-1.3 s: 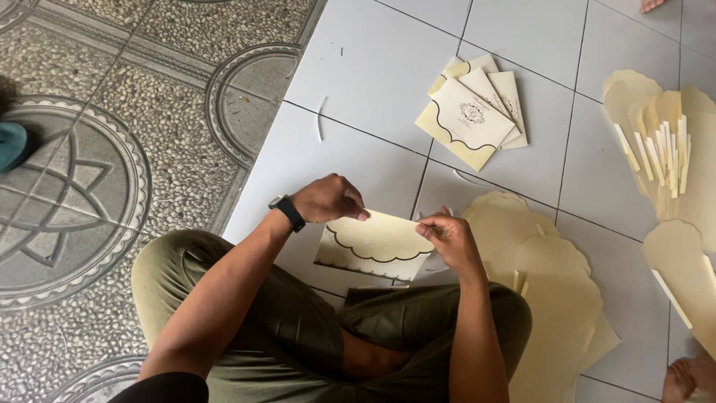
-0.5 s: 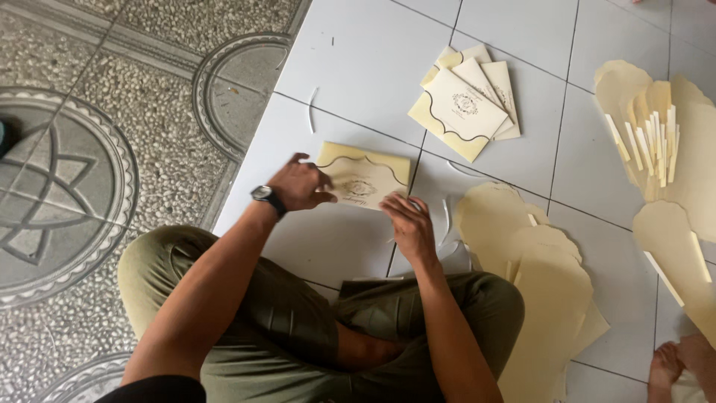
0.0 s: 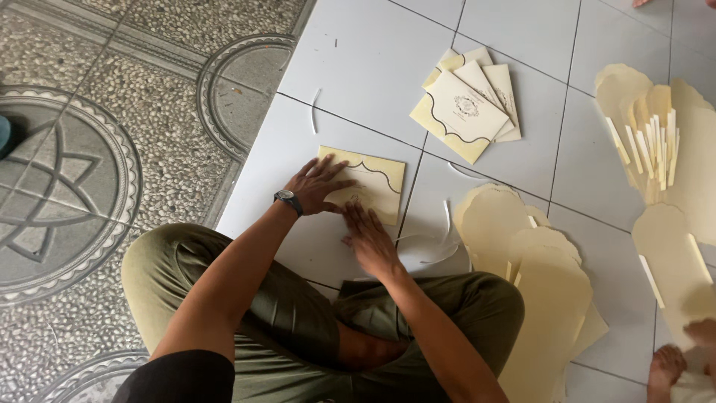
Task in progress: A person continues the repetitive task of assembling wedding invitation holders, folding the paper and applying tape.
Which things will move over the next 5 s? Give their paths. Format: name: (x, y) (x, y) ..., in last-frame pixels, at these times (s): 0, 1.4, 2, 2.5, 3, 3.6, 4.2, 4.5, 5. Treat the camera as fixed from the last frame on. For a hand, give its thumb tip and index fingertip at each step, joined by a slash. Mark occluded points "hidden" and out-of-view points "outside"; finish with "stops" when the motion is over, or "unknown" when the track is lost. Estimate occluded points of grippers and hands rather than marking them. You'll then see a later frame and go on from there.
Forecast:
folded cream invitation holder with printed crest: (362, 185) (390, 186) (471, 105) (464, 110) stops
unfolded cream scalloped paper sheet: (545, 330) (545, 330) (545, 329) (546, 329) (576, 317) (482, 148) (382, 190) (368, 191) (362, 190)
left hand: (341, 212)/(354, 182) (353, 179)/(351, 174) (340, 226)/(339, 165) (339, 230)/(339, 167) (337, 230)/(338, 166) (363, 159)/(369, 150) (337, 169)/(337, 163) (365, 199)/(371, 180) (377, 228)/(381, 203)
right hand: (343, 237)/(343, 209) (409, 206)/(415, 200) (521, 92)/(538, 73) (553, 302)/(589, 302) (615, 317)/(628, 316) (518, 166)/(537, 164) (417, 199)/(418, 199) (394, 200)/(396, 206) (388, 220)/(400, 209)

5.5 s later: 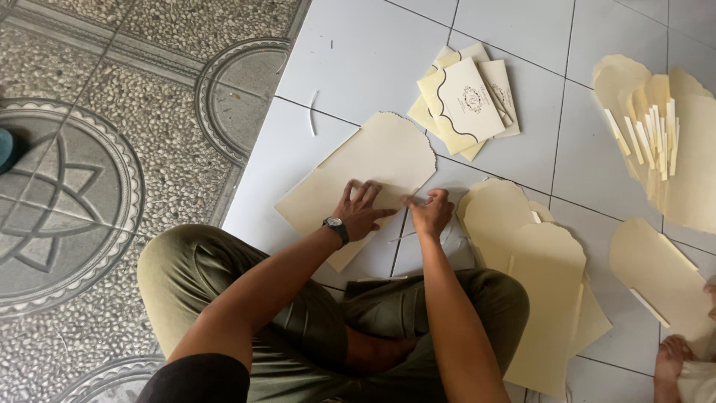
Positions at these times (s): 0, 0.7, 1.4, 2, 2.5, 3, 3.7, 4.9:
left hand: (379, 230)/(393, 211) (357, 195)/(339, 156) (346, 192)/(338, 163) (312, 196)/(309, 183) (300, 201)/(264, 155) (284, 222)/(276, 163) (357, 259)/(353, 203) (320, 167)/(318, 165)
right hand: (402, 201)/(430, 196) (404, 181)/(421, 171) (367, 155)/(351, 131) (335, 218)/(336, 192) (326, 222)/(308, 191) (335, 216)/(310, 192) (370, 232)/(381, 198) (373, 235)/(380, 197)

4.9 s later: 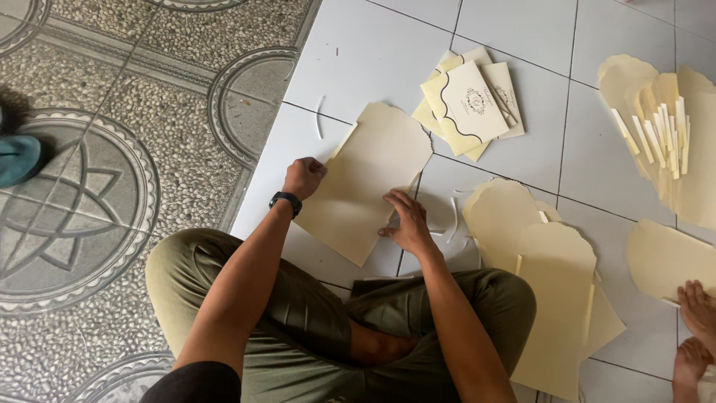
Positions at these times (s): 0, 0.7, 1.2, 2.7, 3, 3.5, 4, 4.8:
unfolded cream scalloped paper sheet: (364, 181) (402, 190) (401, 190) (398, 180) (399, 179) (398, 177) (391, 176) (373, 165)
left hand: (326, 169)/(323, 168) (382, 199)/(384, 190) (385, 197)/(386, 192) (392, 196)/(394, 190) (393, 196)/(395, 190) (392, 197)/(394, 190) (380, 185)/(379, 194) (381, 186)/(374, 186)
right hand: (377, 234)/(384, 197) (376, 202)/(388, 185) (384, 199)/(389, 197) (393, 195)/(393, 194) (394, 193)/(396, 193) (394, 194)/(394, 194) (380, 199)/(382, 198) (383, 199)/(386, 198)

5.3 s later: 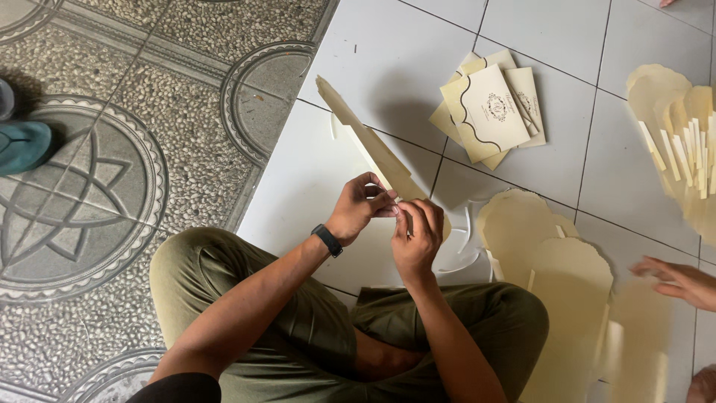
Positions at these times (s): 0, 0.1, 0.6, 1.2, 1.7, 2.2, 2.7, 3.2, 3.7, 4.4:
unfolded cream scalloped paper sheet: (386, 166) (386, 166) (382, 150) (373, 159) (374, 164) (385, 180) (364, 216) (349, 190) (352, 200) (351, 210)
thin white tape backing strip: hidden hidden hidden (438, 232) (443, 208) hidden hidden hidden hidden hidden
left hand: (396, 192)/(389, 191) (396, 191)/(389, 191) (396, 194)/(390, 192) (359, 180)/(355, 174) (346, 181)/(342, 175) (367, 211)/(349, 215) (377, 265)/(388, 190) (384, 229)/(373, 178) (354, 154)/(362, 139) (348, 156)/(352, 144)
right hand: (399, 206)/(400, 206) (400, 205)/(399, 205) (398, 207)/(398, 209) (477, 198)/(479, 199) (452, 208)/(460, 201) (431, 209)/(443, 204) (427, 209)/(429, 206) (407, 231)/(417, 202) (408, 220)/(412, 211) (413, 205)/(417, 198)

